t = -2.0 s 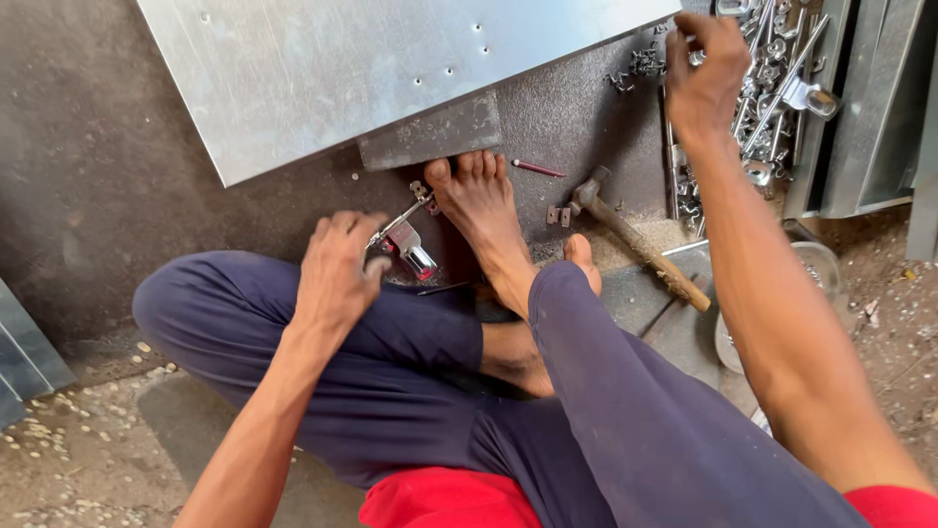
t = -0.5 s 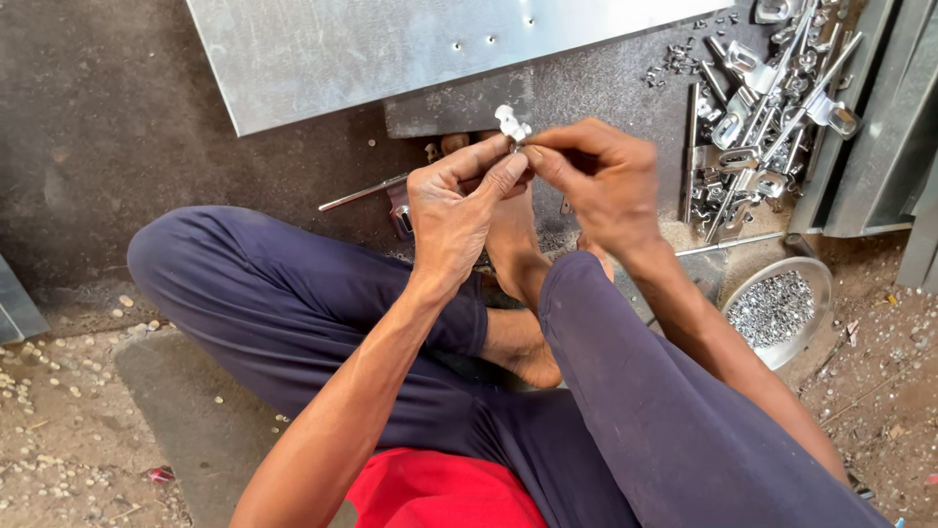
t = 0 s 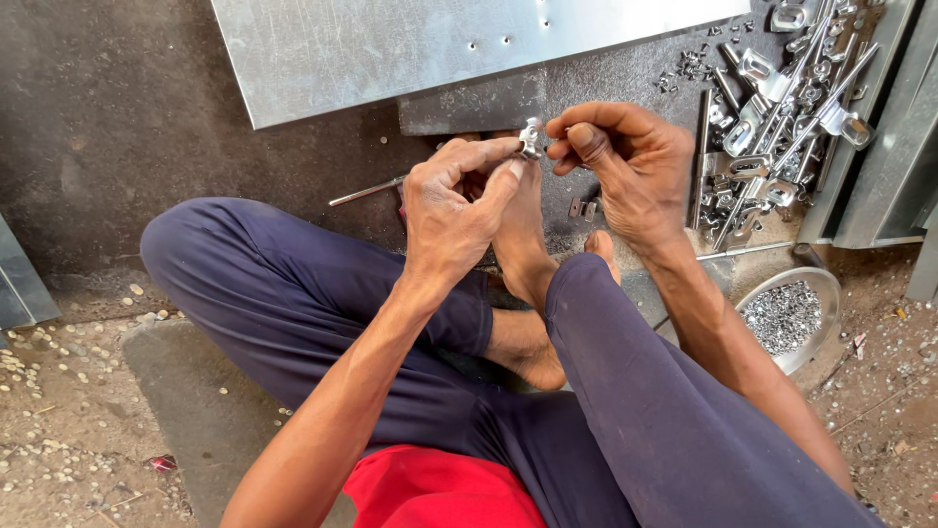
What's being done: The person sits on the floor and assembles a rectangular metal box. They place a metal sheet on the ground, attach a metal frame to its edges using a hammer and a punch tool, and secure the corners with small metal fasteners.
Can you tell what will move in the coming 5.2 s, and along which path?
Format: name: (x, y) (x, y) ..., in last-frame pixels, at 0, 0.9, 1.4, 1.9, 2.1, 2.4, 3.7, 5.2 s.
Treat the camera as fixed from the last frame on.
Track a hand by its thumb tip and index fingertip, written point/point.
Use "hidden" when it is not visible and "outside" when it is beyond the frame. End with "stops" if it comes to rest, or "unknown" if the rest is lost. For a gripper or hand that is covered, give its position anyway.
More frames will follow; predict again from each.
galvanized metal door panel with folded rim: (454, 41) (454, 41) outside outside outside outside outside outside
wooden-handled hammer: (656, 244) (656, 244) (656, 244) (656, 244) (656, 244) (656, 244) (656, 244) (559, 79)
shiny steel bolt-guide bracket: (532, 139) (511, 56) (493, 29) hidden hidden hidden hidden hidden
left hand: (515, 166)/(516, 139) (485, 58)/(485, 45) (479, 62)/(472, 73) (487, 45)/(495, 46) (595, 49)/(626, 16) (534, 59)/(542, 84) (448, 95)/(441, 109) (439, 83)/(428, 52)
right hand: (575, 129)/(565, 116) (535, 51)/(534, 34) (524, 36)/outside outside outside (559, 28)/(540, 36) (601, 50)/(598, 53) (590, 170)/(591, 169)

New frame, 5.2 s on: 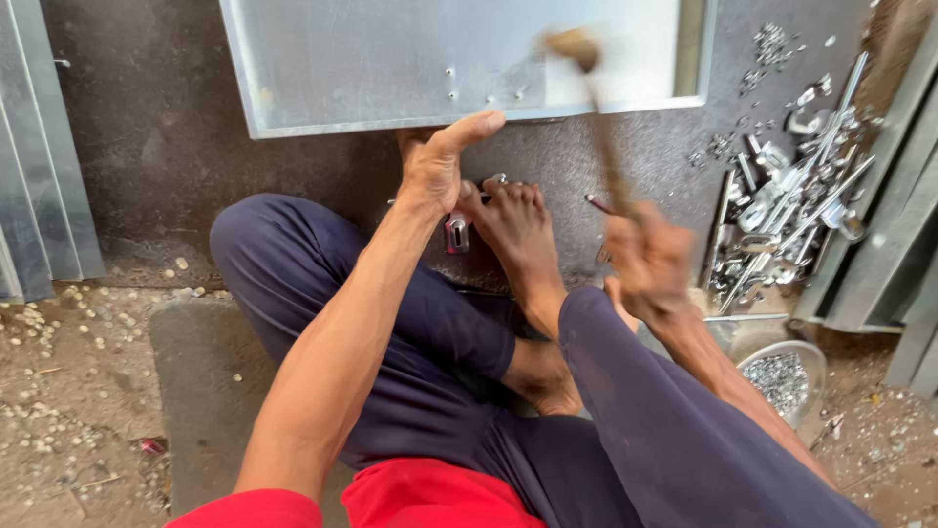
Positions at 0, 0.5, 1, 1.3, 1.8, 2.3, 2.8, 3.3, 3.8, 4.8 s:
galvanized metal door panel with folded rim: (469, 44) (462, 44) outside (580, 7) (613, 38) (606, 30) outside stops
wooden-handled hammer: (604, 139) (575, 168) (701, 26) (687, 50) (621, 137) (839, 263) (683, 201) (691, 220) stops
small steel latch catch plate: (603, 256) (603, 256) (603, 256) (603, 256) (603, 256) (603, 256) (603, 256) (624, 223) (611, 183) (626, 191)
left hand: (494, 127)/(484, 101) (483, 127)/(474, 106) (522, 89)/(520, 90) (522, 100)/(508, 84) (510, 107)/(498, 84) (503, 112)/(490, 91) (602, 229)/(608, 215) (614, 228)/(617, 225) (605, 194)/(603, 186) (617, 192)/(622, 182)
right hand: (614, 218)/(612, 219) (609, 231)/(623, 235) (617, 89)/(646, 86) (629, 117)/(640, 119) (631, 211)/(628, 234) (491, 236)/(471, 200) (675, 250)/(692, 262) (711, 179)/(714, 172) (699, 176)/(700, 170) (637, 198)/(639, 186)

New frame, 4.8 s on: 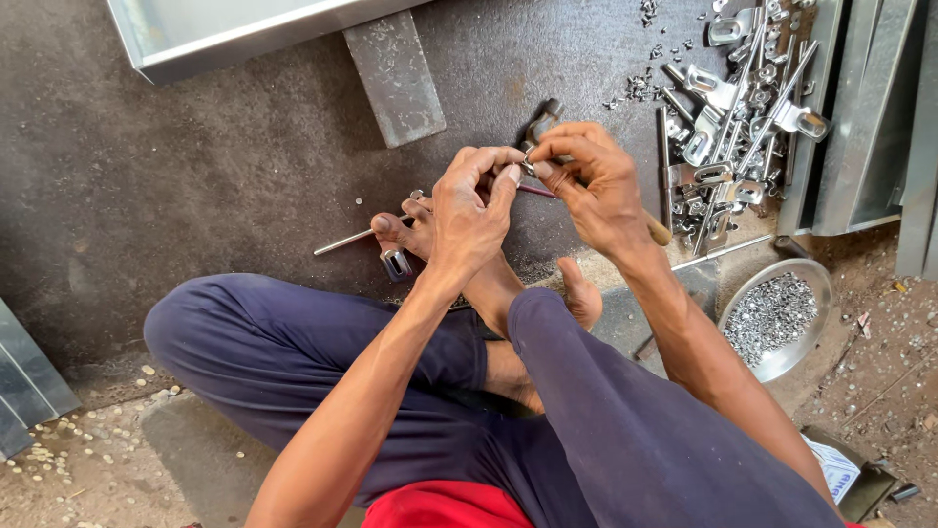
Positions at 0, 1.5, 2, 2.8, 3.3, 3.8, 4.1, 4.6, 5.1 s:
galvanized metal door panel with folded rim: (234, 21) outside outside (405, 2) (384, 44) (404, 51) (416, 66) (412, 57) (411, 39)
wooden-handled hammer: (594, 176) (594, 176) (594, 176) (594, 176) (594, 176) (599, 223) (475, 173) (448, 173) (577, 215)
right hand: (539, 169)/(538, 155) outside (487, 90)/(452, 87) (450, 83)/(458, 76) (509, 146)/(526, 130) (626, 270)/(629, 249) (531, 229)/(534, 238) (443, 212)/(452, 199) (606, 239)/(618, 247)

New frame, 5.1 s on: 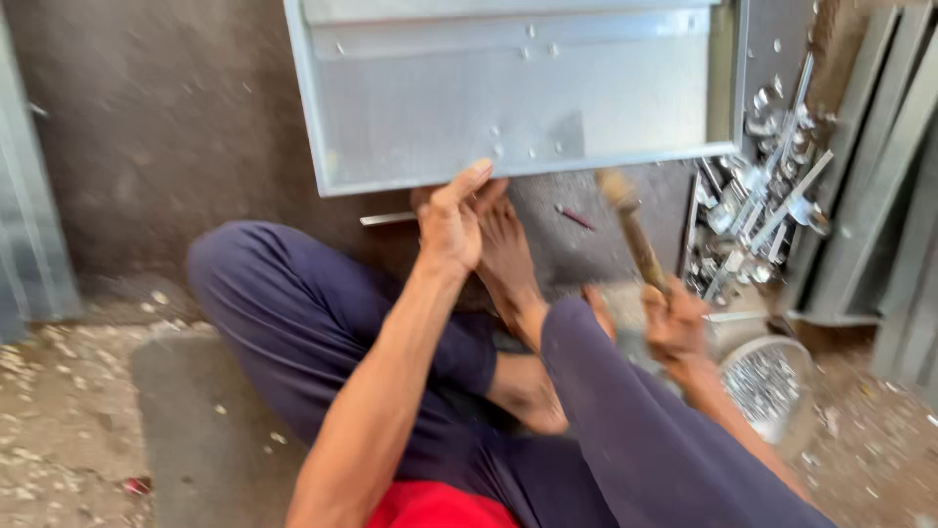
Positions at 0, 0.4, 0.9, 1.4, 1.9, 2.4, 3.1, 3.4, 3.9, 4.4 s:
galvanized metal door panel with folded rim: (520, 70) (581, 50) (546, 36) (532, 63) (517, 70) (531, 82) (529, 28) (528, 24) (522, 37) (627, 29)
wooden-handled hammer: (639, 246) (688, 240) (688, 240) (688, 240) (649, 257) (556, 187) (601, 210) (626, 223) (684, 249) (684, 249)
rectangular iron block: hidden hidden (520, 178) (479, 183) stops
steel sliding bolt with hasp: (396, 219) (396, 219) (396, 219) (396, 219) (396, 219) (396, 219) (396, 219) (396, 219) (396, 219) (428, 222)
left hand: (485, 170)/(482, 159) (513, 76)/(531, 84) (485, 106)/(484, 115) (308, 61)/(269, 60) (401, 120)/(371, 105) (409, 113)/(374, 96) (407, 108)/(363, 103) (442, 135)/(409, 90) (515, 22)/(482, 67) (468, 235)/(479, 201)
right hand: (646, 281)/(652, 292) (539, 161)/(589, 108) (524, 181)/(552, 132) (528, 178)/(539, 137) (667, 302)/(661, 293) (489, 209)/(486, 199) (470, 223)/(476, 210) (647, 268)/(658, 268) (530, 284)/(519, 262) (706, 135)/(643, 116)

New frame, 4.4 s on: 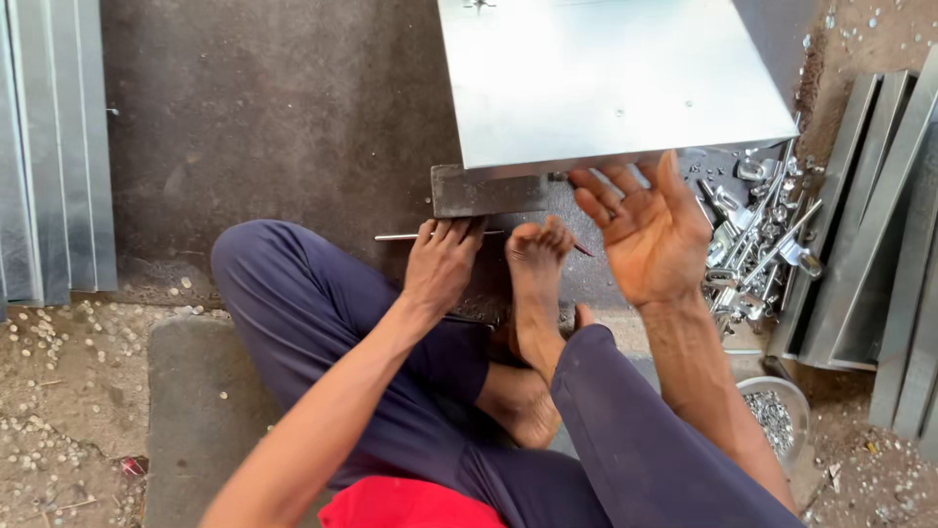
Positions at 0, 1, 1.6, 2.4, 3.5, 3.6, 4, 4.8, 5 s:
galvanized metal door panel with folded rim: (608, 70) (564, 129) stops
steel sliding bolt with hasp: (432, 235) (485, 192) (567, 165) (513, 115) (522, 113) (520, 111) (519, 118) (522, 109) (521, 110)
left hand: (468, 248)/(480, 217) (562, 196)/(568, 174) (638, 169)/(630, 163) (550, 105)/(547, 92) (556, 102)/(560, 80) (549, 98)/(556, 84) stops
right hand: (673, 160)/(623, 144) (703, 155)/(717, 152) (721, 138)/(718, 131) (690, 73)/(684, 84) (570, 81)/(571, 73) (591, 67)/(588, 61) (574, 105)/(568, 102) (554, 113)/(557, 105) (559, 117)/(561, 105)

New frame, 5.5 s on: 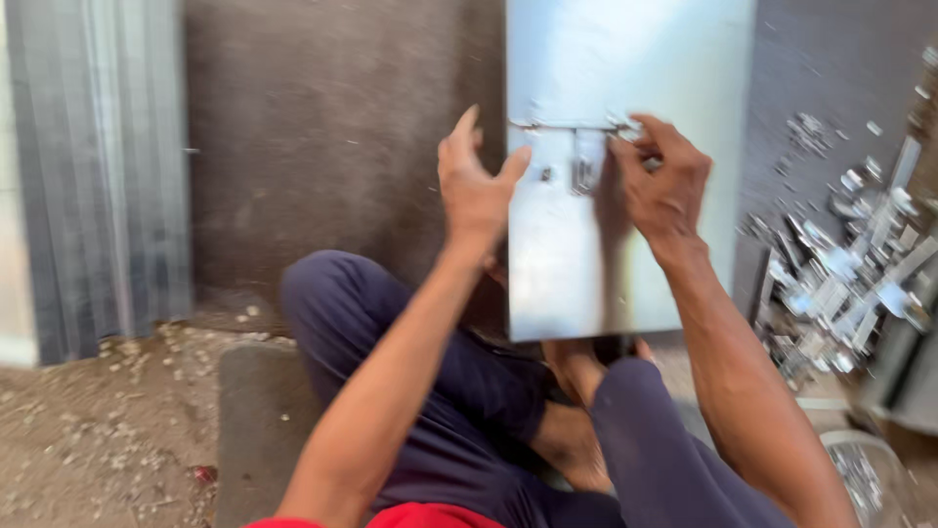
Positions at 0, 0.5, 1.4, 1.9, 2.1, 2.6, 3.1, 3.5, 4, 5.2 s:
galvanized metal door panel with folded rim: (623, 132) (761, 207) (605, 138) (581, 135) (560, 96) (539, 83) (512, 141) (527, 146) (526, 144) (598, 120)
wooden-handled hammer: (786, 295) (786, 295) (786, 295) (786, 295) (786, 295) (743, 295) (724, 295) (652, 245) (620, 196) (806, 169)
steel sliding bolt with hasp: (577, 132) (600, 177) (639, 257) (630, 238) (607, 203) (560, 208) (564, 289) (576, 274) (573, 272) (613, 281)
left hand: (523, 156)/(473, 115) (827, 224)/(860, 93) (533, 201)/(559, 194) (516, 177)/(558, 162) (500, 146)/(545, 120) (495, 120)/(523, 116) (500, 202)/(524, 200) (494, 188)/(521, 185) (494, 187)/(521, 186) (557, 206)/(586, 211)
right hand: (628, 142)/(639, 124) (854, 133)/(866, 98) (668, 190)/(617, 173) (667, 202)/(629, 186) (572, 260)/(635, 173) (609, 174)/(611, 164) (743, 337)/(758, 344) (674, 316)/(662, 322) (647, 277)/(658, 284) (729, 261)/(759, 269)

